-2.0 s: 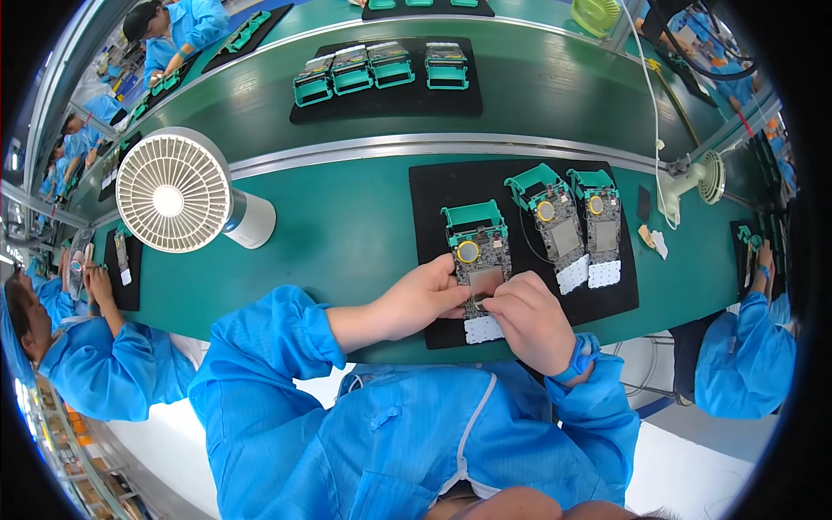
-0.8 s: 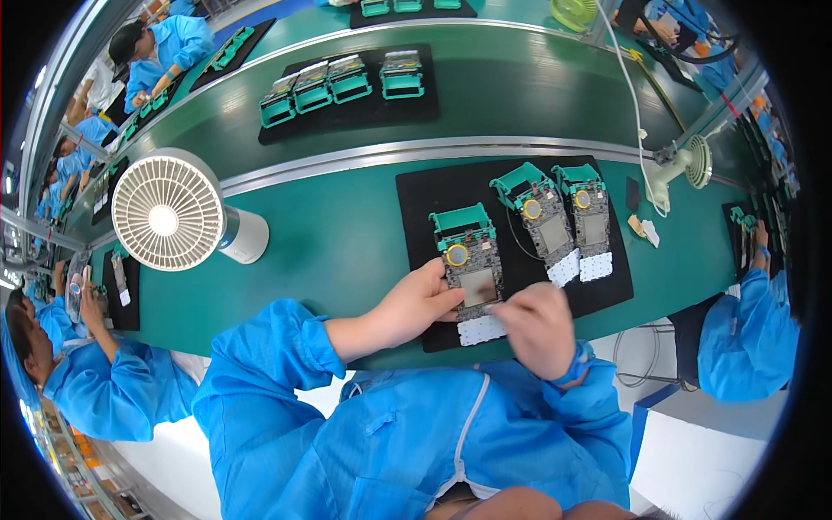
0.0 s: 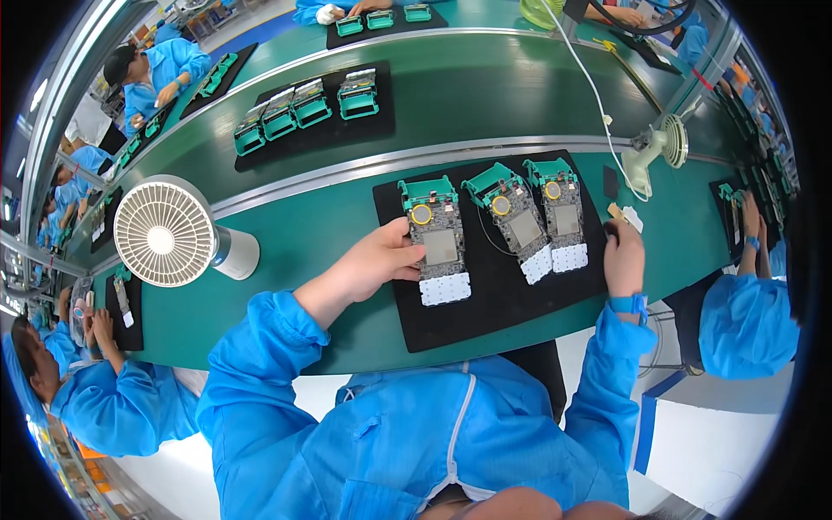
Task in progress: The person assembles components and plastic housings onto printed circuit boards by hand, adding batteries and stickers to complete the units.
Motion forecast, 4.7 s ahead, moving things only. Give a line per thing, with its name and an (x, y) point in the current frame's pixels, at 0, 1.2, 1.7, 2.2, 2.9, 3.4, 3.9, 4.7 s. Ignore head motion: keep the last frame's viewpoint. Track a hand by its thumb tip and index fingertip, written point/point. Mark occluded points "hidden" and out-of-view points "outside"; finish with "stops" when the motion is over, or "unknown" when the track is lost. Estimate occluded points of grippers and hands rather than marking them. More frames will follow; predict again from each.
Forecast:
circuit board with green housing and white keypad: (437, 239) (427, 224) stops
circuit board with green housing and white keypad: (519, 222) (511, 226) (510, 244) (510, 245) (499, 250) (497, 252) (499, 252) (521, 228)
small black tool with pale tip: (611, 230) (566, 278) (551, 285) (542, 282) (538, 283) (531, 287) (529, 289) (546, 284)
left hand: (424, 250)/(437, 226) (497, 256)/(483, 241) (508, 271)/(494, 253) (497, 284)/(492, 271) (481, 294)/(485, 279) (483, 293)/(483, 282) (485, 294)/(482, 283) (533, 262)/(525, 231)
right hand: (616, 239)/(615, 222) (563, 279)/(568, 259) (548, 290)/(552, 267) (538, 285)/(540, 266) (530, 291)/(536, 269) (523, 289)/(531, 270) (520, 291)/(527, 273) (534, 298)/(547, 281)

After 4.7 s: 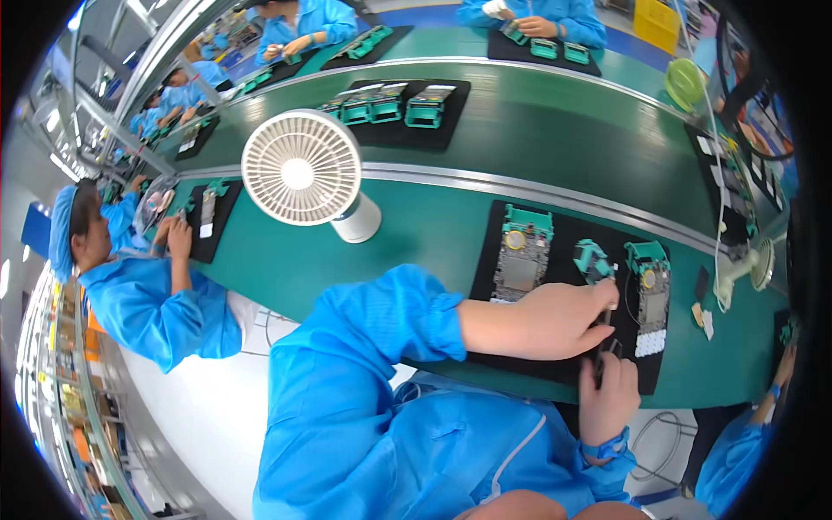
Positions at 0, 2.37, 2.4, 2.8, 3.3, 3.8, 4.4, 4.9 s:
circuit board with green housing and white keypad: (602, 296) (589, 329) (591, 329) (591, 330) (593, 331) (603, 342) (592, 339) (590, 330)
small black tool with pale tip: (602, 360) (630, 307) (626, 313) (625, 323) (623, 317) (702, 287) (604, 352) (598, 338)
left hand: (600, 335)/(605, 302) (570, 297)/(615, 271) (576, 298)/(614, 273) (575, 303)/(609, 285) (590, 303)/(604, 274) (575, 340)/(576, 310) (564, 353)/(565, 325) (559, 352)/(603, 306)
right hand: (585, 368)/(604, 357) (622, 334)/(624, 318) (609, 335)/(618, 317) (609, 324)/(619, 327) (607, 305)/(611, 312) (647, 318)/(685, 298) (583, 370)/(601, 356) (582, 362)/(590, 356)

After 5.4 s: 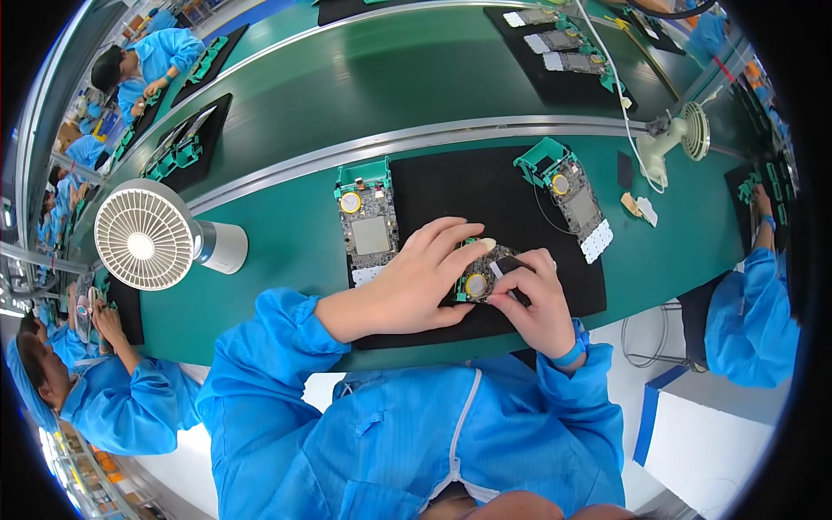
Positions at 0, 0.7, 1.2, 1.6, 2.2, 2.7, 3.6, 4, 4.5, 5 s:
small black tool with pale tip: (507, 268) (507, 265) (504, 269) (502, 268) (500, 268) (503, 310) (499, 308) (499, 308) (499, 309) (520, 314)
left hand: (463, 305)/(489, 249) (458, 312)/(453, 313) (463, 309)/(463, 311) (466, 311)/(463, 308) (466, 308)/(461, 310) (465, 308)/(457, 310) (465, 311)/(459, 313) (466, 309)/(462, 310) (468, 306)/(460, 306) (472, 309)/(475, 301)
right hand: (491, 303)/(501, 293) (491, 302)/(499, 294) (493, 299)/(500, 296) (493, 302)/(499, 297) (493, 301)/(500, 298) (500, 320)/(496, 306) (496, 310)/(499, 301) (494, 309)/(495, 301) (497, 307)/(498, 297) (511, 314)/(516, 301)

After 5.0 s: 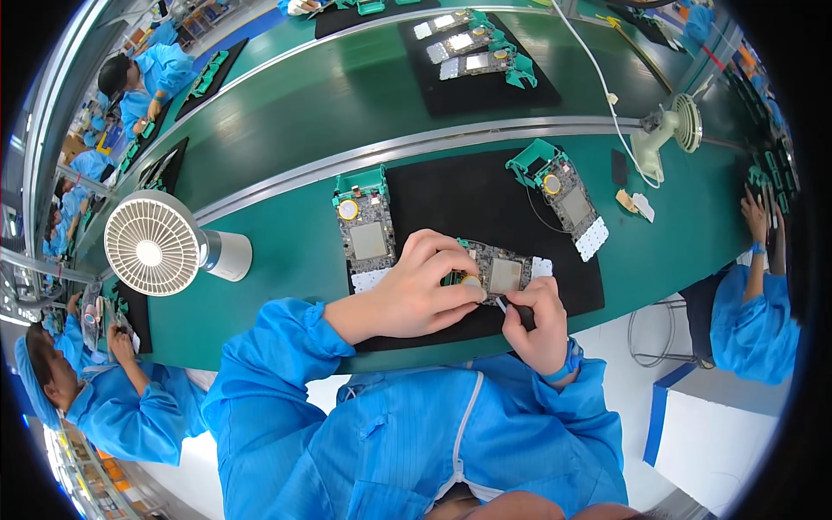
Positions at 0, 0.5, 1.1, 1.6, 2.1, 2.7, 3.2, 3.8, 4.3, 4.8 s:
circuit board with green housing and white keypad: (494, 270) (496, 268) (508, 275) (498, 244) (498, 244) (498, 244) (498, 244) (492, 250) (490, 241) (492, 241)
small black tool with pale tip: (516, 312) (512, 305) hidden hidden hidden hidden hidden (535, 266) (503, 258) (497, 265)
left hand: (469, 308)/(471, 300) (463, 309)/(481, 300) (486, 300)/(511, 244) (416, 399)/(400, 366) outside/(270, 462) (298, 516)/(271, 446) (479, 344)/(455, 337) (474, 268)/(475, 249) (484, 267)/(493, 247) (485, 266)/(492, 253)
right hand: (508, 312)/(512, 298) (505, 307)/(509, 293) (557, 247)/(554, 227) (559, 280)/(557, 265) (563, 276)/(561, 262) (563, 276)/(560, 262) (563, 286)/(557, 271) (531, 277)/(537, 243) (493, 259)/(495, 241) (498, 262)/(500, 249)

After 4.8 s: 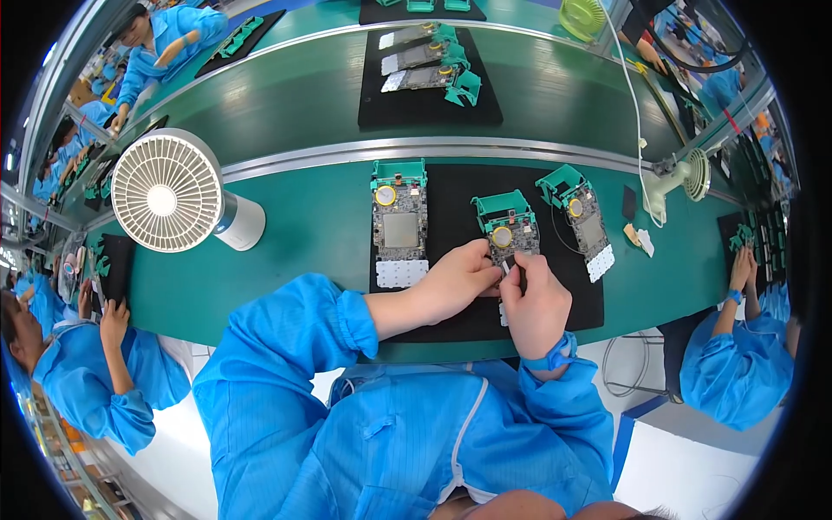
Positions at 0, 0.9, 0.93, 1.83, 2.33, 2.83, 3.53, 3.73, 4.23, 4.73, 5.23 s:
circuit board with green housing and white keypad: (512, 248) (509, 258) (510, 258) (512, 253) (519, 262) (518, 272) (507, 295) stops
small black tool with pale tip: (515, 272) (511, 293) (512, 293) (582, 243) (571, 268) (554, 269) (540, 281) (539, 283) (538, 281) (538, 275) (539, 271)
left hand: (501, 271)/(507, 261) (496, 271)/(491, 265) (496, 271)/(491, 264) (497, 273)/(508, 245) (508, 315)/(517, 287) (521, 304)/(512, 291) (491, 313)/(503, 299) (491, 315)/(504, 299) (486, 310)/(502, 295) (487, 305)/(505, 292) (487, 301)/(507, 288)
right hand: (516, 269)/(521, 257) (517, 319)/(510, 306) (518, 317)/(512, 304) (575, 260)/(571, 247) (573, 286)/(575, 279) (544, 298)/(543, 285) (517, 307)/(524, 294) (515, 310)/(524, 296) (513, 306)/(523, 294) (513, 302)/(525, 292) (517, 297)/(527, 287)

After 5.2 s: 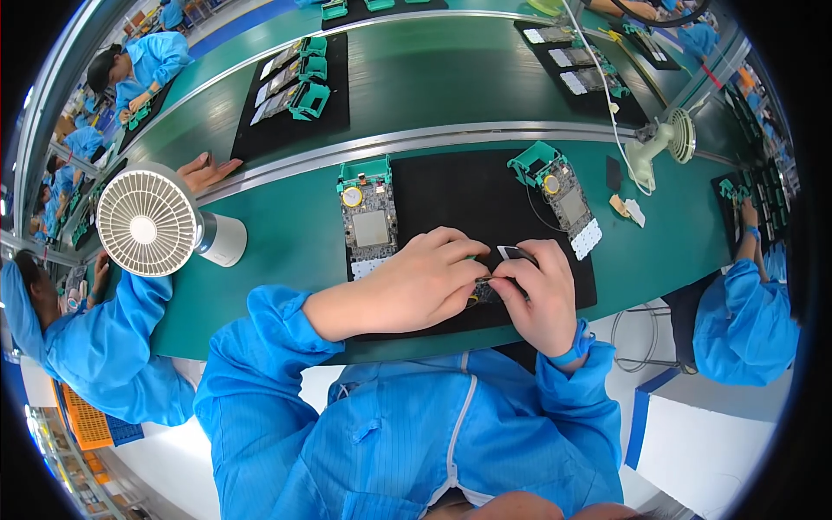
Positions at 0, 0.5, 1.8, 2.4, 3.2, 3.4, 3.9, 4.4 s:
circuit board with green housing and white keypad: (484, 286) (485, 287) (503, 283) (512, 277) (516, 270) (525, 280) (501, 284) (494, 282)
small black tool with pale tip: (515, 255) (515, 254) (497, 303) (520, 288) (521, 277) (523, 292) (494, 302) (524, 290)
left hand: (464, 291)/(483, 275) (469, 292)/(483, 276) (473, 297)/(484, 281) (493, 291)/(495, 283) (492, 284)/(494, 278) (496, 293)/(500, 285) (467, 291)/(481, 280) (468, 289)/(482, 278)
right hand: (495, 284)/(503, 273) (494, 286)/(503, 273) (485, 296)/(486, 300) (513, 282)/(517, 268) (514, 276)/(520, 259) (516, 287)/(516, 274) (485, 299)/(485, 293) (517, 302)/(510, 286)

